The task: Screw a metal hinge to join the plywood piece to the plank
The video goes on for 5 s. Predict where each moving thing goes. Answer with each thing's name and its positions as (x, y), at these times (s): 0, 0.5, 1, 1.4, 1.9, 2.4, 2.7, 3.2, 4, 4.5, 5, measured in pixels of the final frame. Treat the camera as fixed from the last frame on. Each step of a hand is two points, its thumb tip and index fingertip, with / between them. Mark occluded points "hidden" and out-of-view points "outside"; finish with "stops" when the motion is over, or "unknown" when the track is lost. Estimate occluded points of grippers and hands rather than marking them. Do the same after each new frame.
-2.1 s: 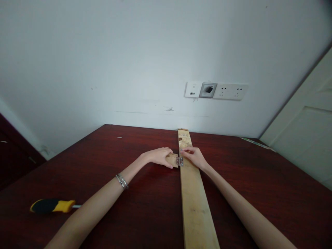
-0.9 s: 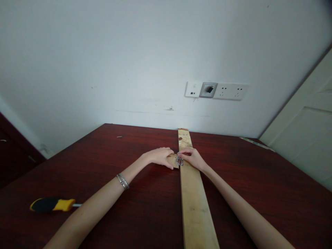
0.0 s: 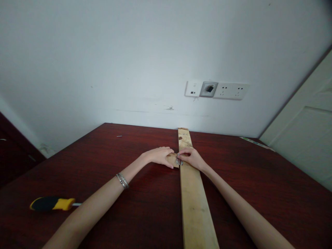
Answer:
small metal screw: (119, 136) (119, 136) (119, 136) (119, 136) (119, 136) (119, 136) (119, 136) (119, 136) (121, 135) (164, 130) (180, 145)
left hand: (174, 170)/(174, 156) (174, 170)/(175, 156) (174, 169)/(174, 156) (174, 170)/(175, 157) (174, 171)/(174, 157) (169, 156)/(170, 150) (137, 134)/(139, 131) (116, 137)/(117, 138) (120, 136)/(120, 137) (163, 132)/(164, 133) (180, 146)/(179, 147)
right hand: (178, 156)/(177, 157) (178, 156)/(178, 157) (180, 155)/(178, 155) (183, 154)/(179, 153) (185, 153)/(181, 152) (188, 151)/(185, 152) (189, 150)/(187, 151) (191, 149)/(188, 150) (191, 148)/(189, 150) (188, 149)/(186, 150) (184, 144)/(182, 143)

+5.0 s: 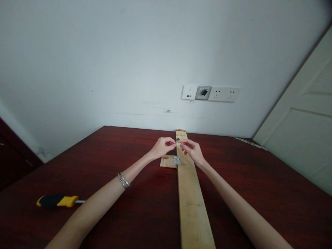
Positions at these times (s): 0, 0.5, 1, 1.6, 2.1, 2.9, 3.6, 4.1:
small metal screw: (176, 144) (177, 146) (179, 150) (175, 157) (175, 159) (175, 160) (174, 160) hidden
left hand: (176, 146)/(176, 147) (178, 149)/(179, 150) (172, 167)/(173, 152) (172, 171)/(172, 158) stops
right hand: (180, 144)/(179, 143) (177, 148)/(178, 147) (178, 151)/(178, 151) (175, 155)/(175, 156) (175, 160)/(174, 159) (174, 162)/(175, 162) (175, 163)/(174, 161) (184, 154)/(179, 150)

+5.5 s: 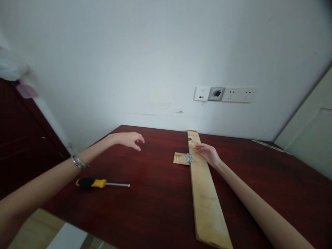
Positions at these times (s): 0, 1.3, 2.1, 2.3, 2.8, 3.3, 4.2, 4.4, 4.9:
yellow and black screwdriver: (101, 183) (104, 183) (178, 124) (181, 127) (185, 126) (207, 134) (202, 140) stops
left hand: (140, 150)/(144, 144) (99, 185)/(103, 184) (179, 120)/(178, 122) (182, 123)/(182, 125) (184, 124)/(187, 129) (178, 145)/(177, 143) (180, 168)/(182, 151) stops
right hand: (201, 149)/(198, 146) (213, 150)/(208, 147) (190, 142)/(183, 130) (190, 139)/(183, 129) (192, 136)/(189, 128) (217, 133)/(215, 136) (213, 140)/(210, 145) (211, 140)/(208, 144) (210, 141)/(209, 145)

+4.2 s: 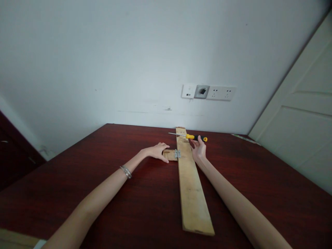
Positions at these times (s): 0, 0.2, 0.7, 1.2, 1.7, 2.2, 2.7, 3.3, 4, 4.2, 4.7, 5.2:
yellow and black screwdriver: (189, 136) (188, 136) (188, 137) (190, 130) (184, 124) (181, 127) (176, 130) stops
right hand: (199, 136)/(196, 141) (197, 136)/(195, 140) (197, 137)/(196, 140) (200, 124)/(198, 127) (185, 114)/(186, 112) (183, 119)/(186, 111) (178, 123)/(180, 115) stops

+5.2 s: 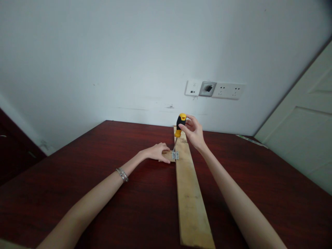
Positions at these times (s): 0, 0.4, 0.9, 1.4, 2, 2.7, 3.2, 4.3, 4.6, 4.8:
right hand: (179, 126)/(183, 117) (180, 126)/(183, 118) (178, 127)/(184, 110) (177, 127)/(180, 114) (180, 126)/(182, 112) (179, 126)/(181, 115) (179, 125)/(180, 112) (181, 127)/(178, 112) (178, 127)/(180, 113) (178, 127)/(179, 115)

